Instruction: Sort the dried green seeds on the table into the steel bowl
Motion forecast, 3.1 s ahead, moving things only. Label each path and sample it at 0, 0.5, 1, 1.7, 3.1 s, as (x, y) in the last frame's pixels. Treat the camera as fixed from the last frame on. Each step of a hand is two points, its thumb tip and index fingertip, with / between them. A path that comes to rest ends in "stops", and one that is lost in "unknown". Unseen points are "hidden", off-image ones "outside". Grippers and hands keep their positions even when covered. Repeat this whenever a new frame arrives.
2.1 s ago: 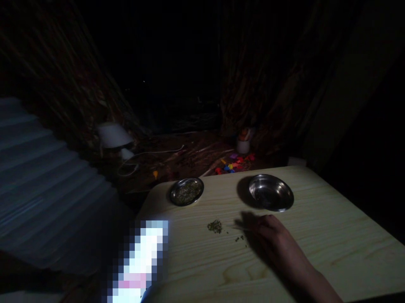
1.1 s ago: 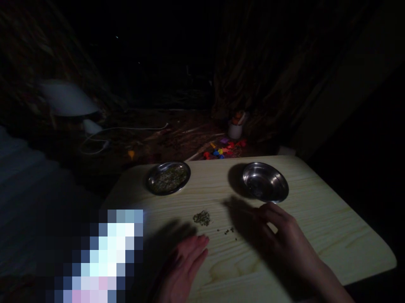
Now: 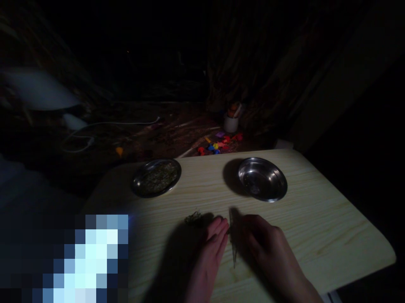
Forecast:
left hand: (211, 234)/(220, 219) (193, 247)/(207, 231) (221, 253)/(222, 253) (215, 245)/(222, 249) (214, 249)/(222, 247)
right hand: (250, 236)/(239, 224) (244, 231)/(238, 224) (251, 236)/(242, 222) (250, 233)/(243, 226) (241, 228)/(242, 228)

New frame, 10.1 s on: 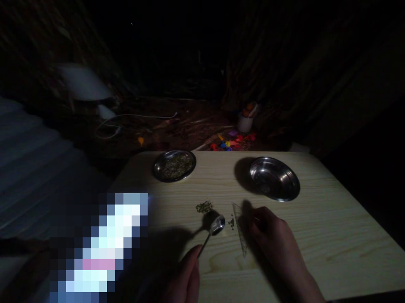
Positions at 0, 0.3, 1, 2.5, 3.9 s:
metal spoon: hidden hidden (216, 226) (216, 224) (210, 235)
small cluster of dried green seeds: (232, 223) (232, 223) (232, 223) hidden (218, 233)
right hand: (252, 224)/(250, 219) (253, 225)/(249, 219) (253, 225)/(248, 218) (247, 220)/(240, 213) (257, 225)/(248, 218)

